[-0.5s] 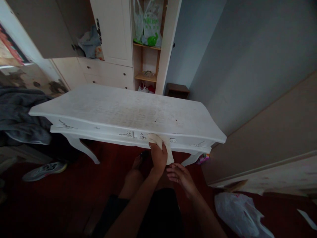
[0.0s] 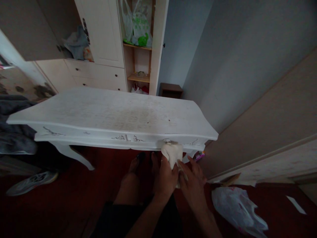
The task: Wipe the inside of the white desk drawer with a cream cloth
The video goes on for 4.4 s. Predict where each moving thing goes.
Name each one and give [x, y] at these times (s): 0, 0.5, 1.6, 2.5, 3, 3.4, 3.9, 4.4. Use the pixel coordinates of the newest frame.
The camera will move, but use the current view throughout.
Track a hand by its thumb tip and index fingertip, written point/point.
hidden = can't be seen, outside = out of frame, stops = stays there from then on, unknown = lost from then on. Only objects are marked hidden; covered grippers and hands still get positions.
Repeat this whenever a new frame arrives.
cream cloth: [168, 154] [185, 165] [187, 154] [188, 154] [194, 149] [189, 154] [167, 160] [170, 154]
right hand: [182, 172]/[178, 161] [181, 161]/[185, 151] [193, 158]/[182, 147] [196, 160]/[187, 147] [196, 152]/[201, 141] [189, 150]/[194, 142] [168, 155]/[169, 149] [174, 152]/[174, 142]

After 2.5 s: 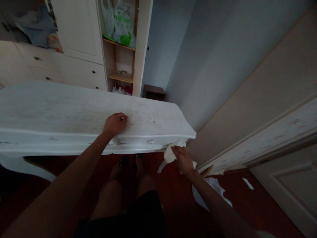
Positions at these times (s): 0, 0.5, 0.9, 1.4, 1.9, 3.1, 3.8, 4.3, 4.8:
cream cloth: [171, 154] [177, 149] [172, 154] [152, 162] [155, 155] [117, 159] [147, 157] [177, 161] [187, 161]
right hand: [179, 158]/[170, 148] [179, 151]/[182, 140] [172, 150]/[177, 142] [153, 157]/[154, 151] [158, 153]/[158, 143] [117, 163]/[112, 153] [154, 162]/[145, 150] [181, 158]/[175, 149] [188, 151]/[185, 147]

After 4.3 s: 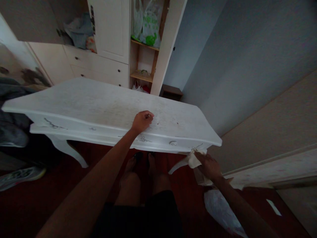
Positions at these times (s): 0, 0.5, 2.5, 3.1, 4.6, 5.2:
cream cloth: [197, 165] [211, 168] [190, 120] stops
left hand: [151, 118]/[154, 118] [151, 118]/[154, 118] [155, 116]/[149, 105] [145, 102]/[145, 109] [160, 144]/[160, 142] [172, 142]/[174, 146]
right hand: [202, 164]/[195, 153] [214, 158]/[209, 153] unknown

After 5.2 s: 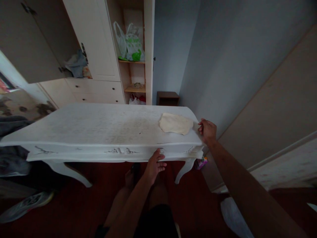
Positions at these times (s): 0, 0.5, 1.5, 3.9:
white desk drawer: [160, 152] [162, 152] [164, 169] [160, 190]
left hand: [159, 150]/[162, 154] [161, 149]/[164, 152] [165, 189]/[171, 193] unknown

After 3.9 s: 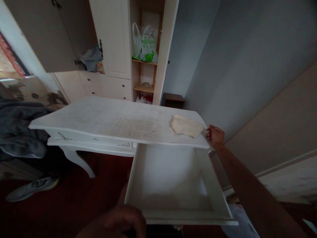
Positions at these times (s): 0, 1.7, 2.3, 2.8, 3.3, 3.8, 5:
cream cloth: [187, 126] [181, 124] [190, 121] [176, 146] [184, 158] [189, 167] [149, 170]
white desk drawer: [174, 184] [174, 184] [174, 184] [174, 184] [174, 184] [174, 184] [174, 177]
right hand: [209, 123]/[208, 130] [184, 130]/[182, 118] [191, 120]/[189, 120] [181, 136]/[171, 138] [180, 147]/[176, 147] [181, 153]/[181, 152] [145, 173]/[138, 175]

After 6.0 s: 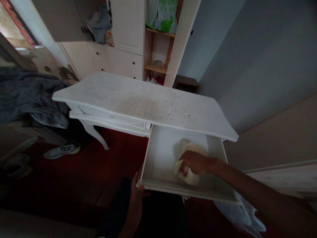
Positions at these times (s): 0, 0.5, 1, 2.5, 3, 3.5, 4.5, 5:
cream cloth: [189, 163] [162, 160] [161, 158] [167, 150] [188, 139] [193, 139] [200, 173] [201, 176]
white desk drawer: [187, 164] [187, 165] [187, 164] hidden hidden [175, 164] [175, 163] [178, 163]
right hand: [190, 167]/[182, 174] [157, 170]/[150, 169] [153, 179]/[152, 181] [173, 152]/[165, 148] [194, 144]/[195, 132] [195, 139]/[194, 134] [204, 178]/[201, 174] [207, 182]/[202, 180]

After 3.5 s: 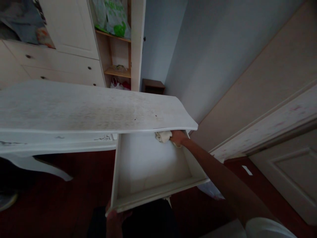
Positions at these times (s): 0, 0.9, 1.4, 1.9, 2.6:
cream cloth: [165, 138] [177, 168] [177, 171] [135, 176] [163, 158]
right hand: [167, 137]/[165, 132] [181, 171]/[177, 168] [183, 173]/[179, 173] [142, 182]/[136, 180] [167, 162]/[155, 150]

